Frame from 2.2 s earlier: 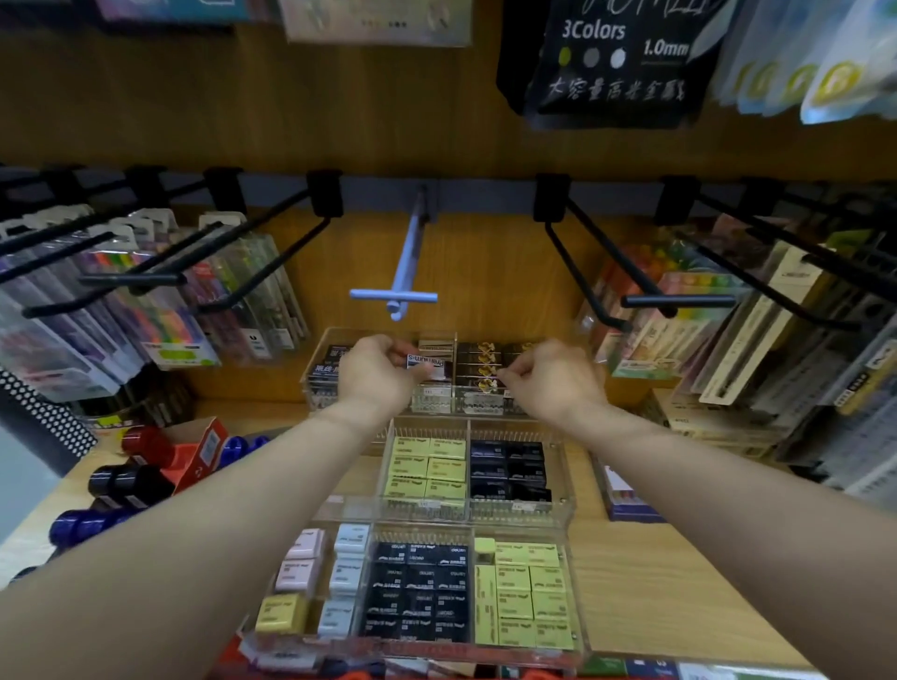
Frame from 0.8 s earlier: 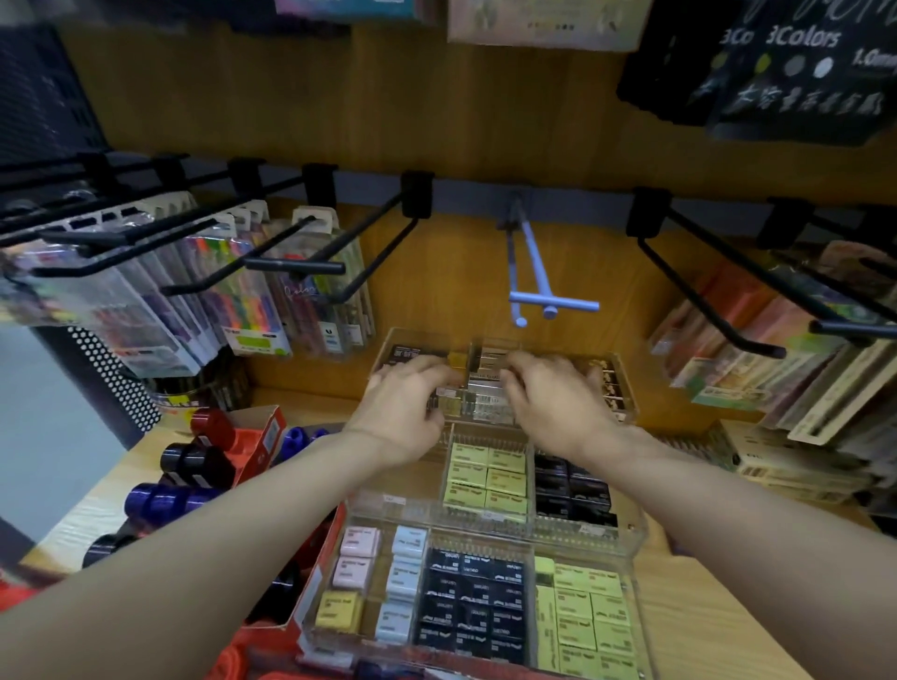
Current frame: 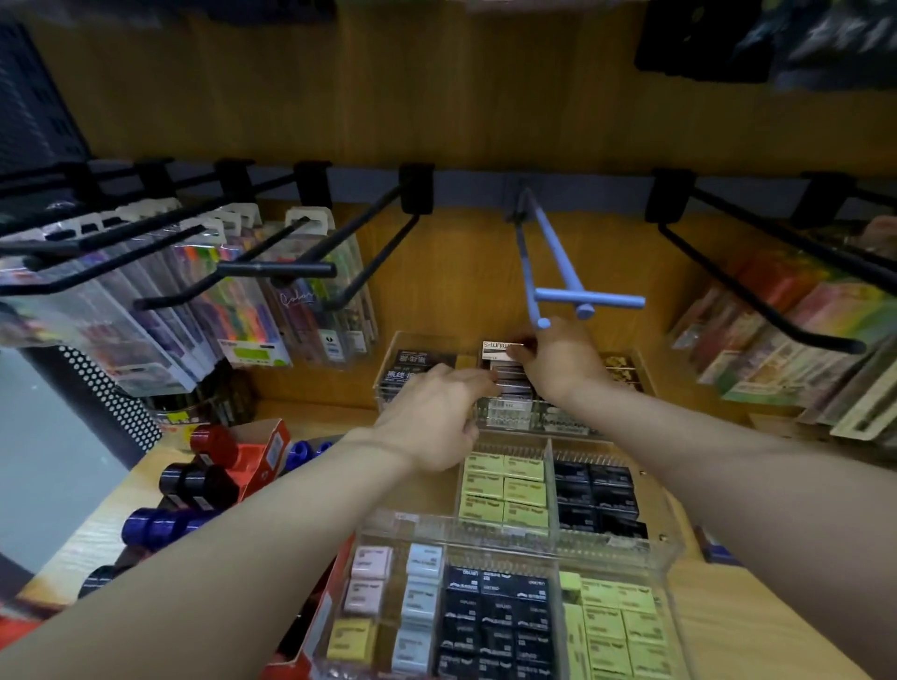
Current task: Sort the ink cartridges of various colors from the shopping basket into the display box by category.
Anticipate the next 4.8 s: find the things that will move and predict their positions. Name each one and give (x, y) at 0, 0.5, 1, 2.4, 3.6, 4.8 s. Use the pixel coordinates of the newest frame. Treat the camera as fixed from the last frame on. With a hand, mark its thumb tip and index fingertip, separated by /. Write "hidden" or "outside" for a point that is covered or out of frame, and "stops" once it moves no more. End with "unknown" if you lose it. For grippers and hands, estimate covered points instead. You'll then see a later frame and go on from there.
left hand: (469, 418)/(498, 377) (470, 428)/(495, 380) outside outside outside outside
right hand: (510, 341)/(511, 343) (496, 369)/(494, 348) outside outside outside outside

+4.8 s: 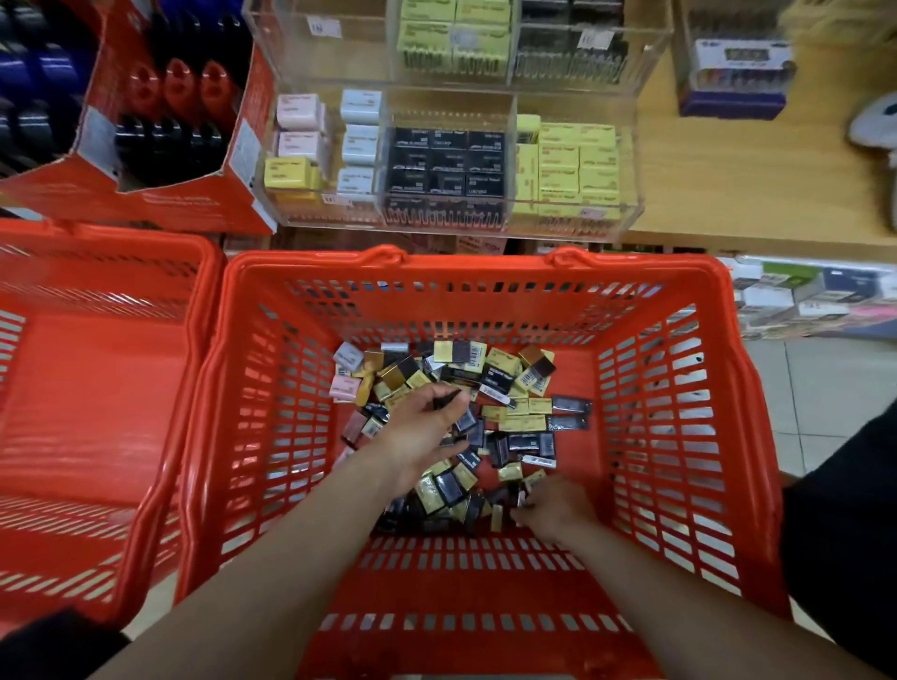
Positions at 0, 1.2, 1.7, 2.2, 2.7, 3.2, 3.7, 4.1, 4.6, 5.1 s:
black eraser with barcode: (446, 401) (746, 61) outside outside outside outside outside hidden hidden hidden

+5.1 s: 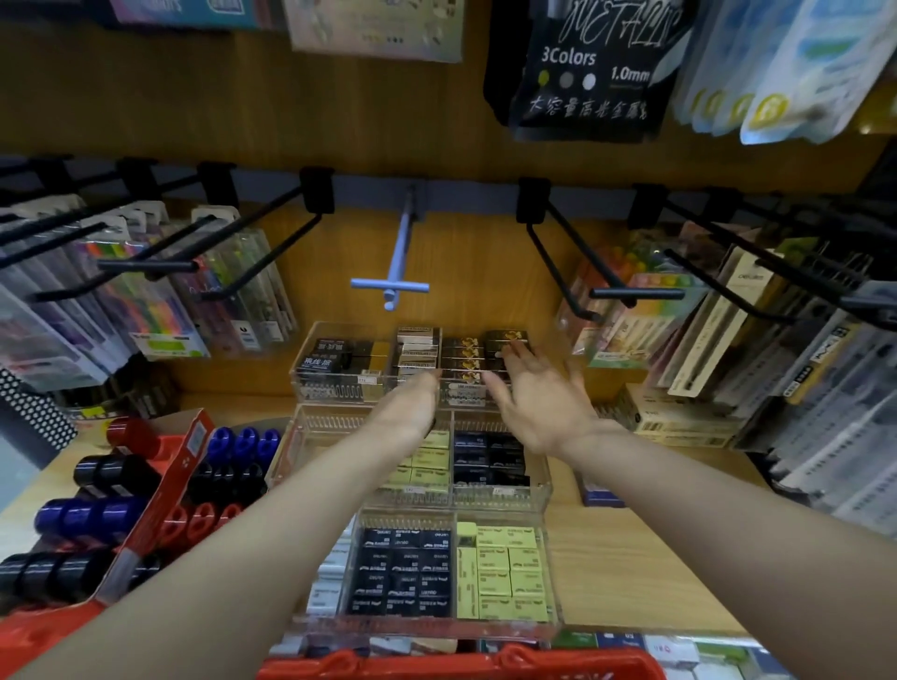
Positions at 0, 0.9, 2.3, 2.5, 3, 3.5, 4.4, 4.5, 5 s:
black eraser with barcode: hidden (443, 476) (467, 441) (464, 449) hidden hidden hidden hidden hidden
left hand: (434, 370)/(440, 364) (440, 495)/(435, 446) (426, 549)/(438, 466) (418, 567)/(434, 479) outside outside outside outside outside
right hand: (486, 372)/(503, 348) (463, 477)/(448, 469) (454, 450)/(463, 459) (474, 456)/(467, 443) outside outside outside outside outside

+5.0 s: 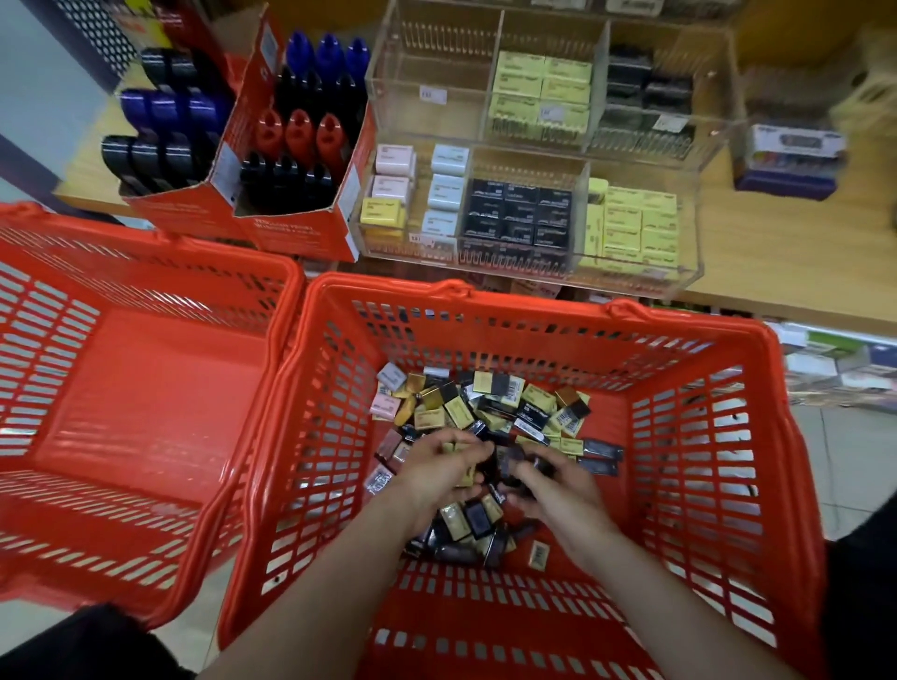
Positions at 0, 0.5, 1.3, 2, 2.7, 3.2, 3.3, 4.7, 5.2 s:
black sleeved eraser: (513, 467) (554, 453) outside hidden hidden hidden hidden (647, 52) (641, 46)
yellow sleeved eraser: (464, 470) (438, 457) (534, 329) hidden hidden hidden hidden hidden hidden
left hand: (495, 446)/(487, 446) (459, 419)/(450, 422) (738, 329)/(657, 232) unknown
right hand: (507, 463)/(509, 450) (485, 449)/(505, 451) (890, 298)/(761, 317) unknown

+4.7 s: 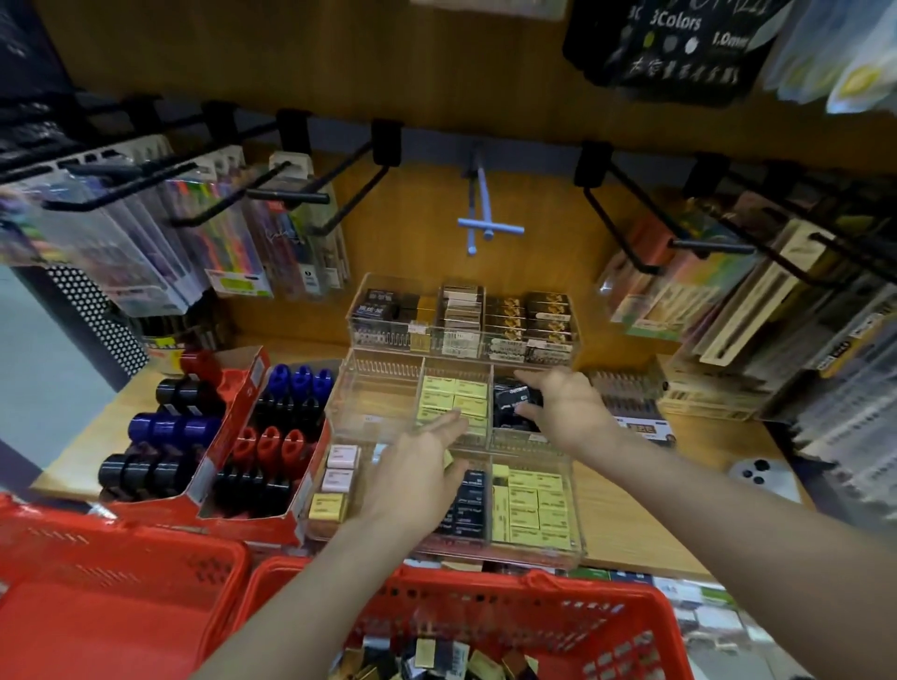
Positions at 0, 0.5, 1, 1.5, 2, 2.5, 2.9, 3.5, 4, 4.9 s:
black sleeved eraser: hidden hidden (560, 404) (584, 450) (563, 414) (592, 406) (581, 392) (543, 392) (542, 387) (549, 401)
yellow sleeved eraser: hidden hidden hidden (517, 479) (516, 432) (524, 501) (468, 407) (451, 405) (470, 417) (468, 415)
yellow sleeved eraser: hidden hidden hidden hidden (487, 432) (464, 415) (451, 405) (433, 404) (451, 417) (444, 418)
left hand: (465, 453)/(469, 405) (466, 451)/(467, 406) (474, 413)/(478, 403) (574, 425)/(559, 428) (569, 434)/(561, 391) (579, 447)/(579, 459) (494, 446)/(477, 376) (479, 430)/(461, 391) (493, 447)/(480, 404) (491, 442)/(474, 398)
right hand: (519, 399)/(519, 364) (507, 422)/(508, 386) (553, 421)/(562, 366) (563, 466)/(571, 431) (588, 421)/(573, 415) (596, 404)/(573, 394) (581, 388)/(581, 376) (545, 397)/(546, 368) (534, 389)/(540, 369) (541, 403)/(540, 381)

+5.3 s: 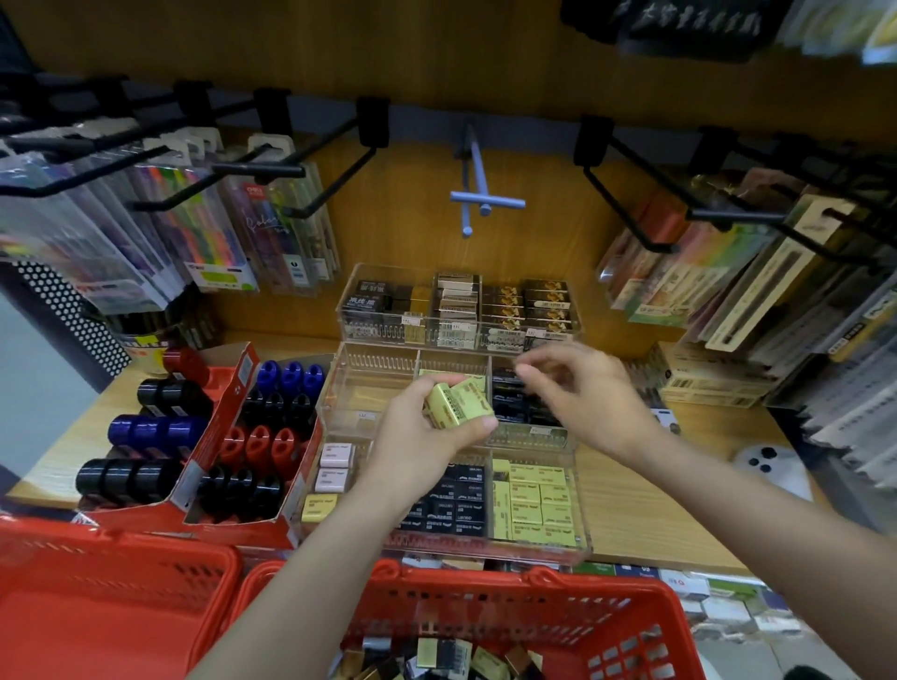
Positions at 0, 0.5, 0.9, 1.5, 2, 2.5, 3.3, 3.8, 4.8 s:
yellow sleeved eraser: (469, 401) (498, 377) (462, 369) (464, 380) (471, 372) (462, 369) (469, 374) stops
yellow sleeved eraser: (443, 407) (450, 398) (429, 364) (443, 373) (435, 380) (436, 370) stops
left hand: (495, 424)/(472, 381) (453, 390)/(460, 387) (436, 359)/(431, 345) (438, 350)/(434, 357) (441, 379)/(431, 361) (432, 373)/(431, 359) (516, 455)/(509, 375) (512, 462)/(519, 403) outside
right hand: (517, 371)/(514, 364) (502, 383)/(496, 366) (465, 366)/(462, 354) (476, 386)/(477, 366) (496, 399)/(493, 347) (474, 376)/(478, 349) (604, 457)/(557, 401) (578, 461)/(542, 421) outside

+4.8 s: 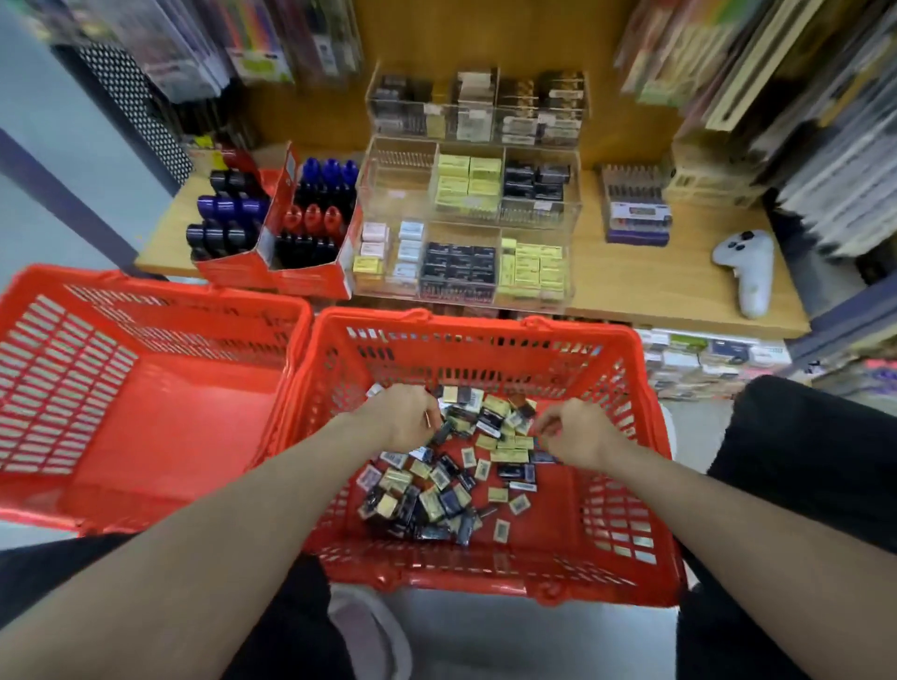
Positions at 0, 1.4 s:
left hand: (425, 424)/(434, 427) (417, 498)/(400, 492)
right hand: (544, 434)/(532, 439) (474, 478)/(463, 465)

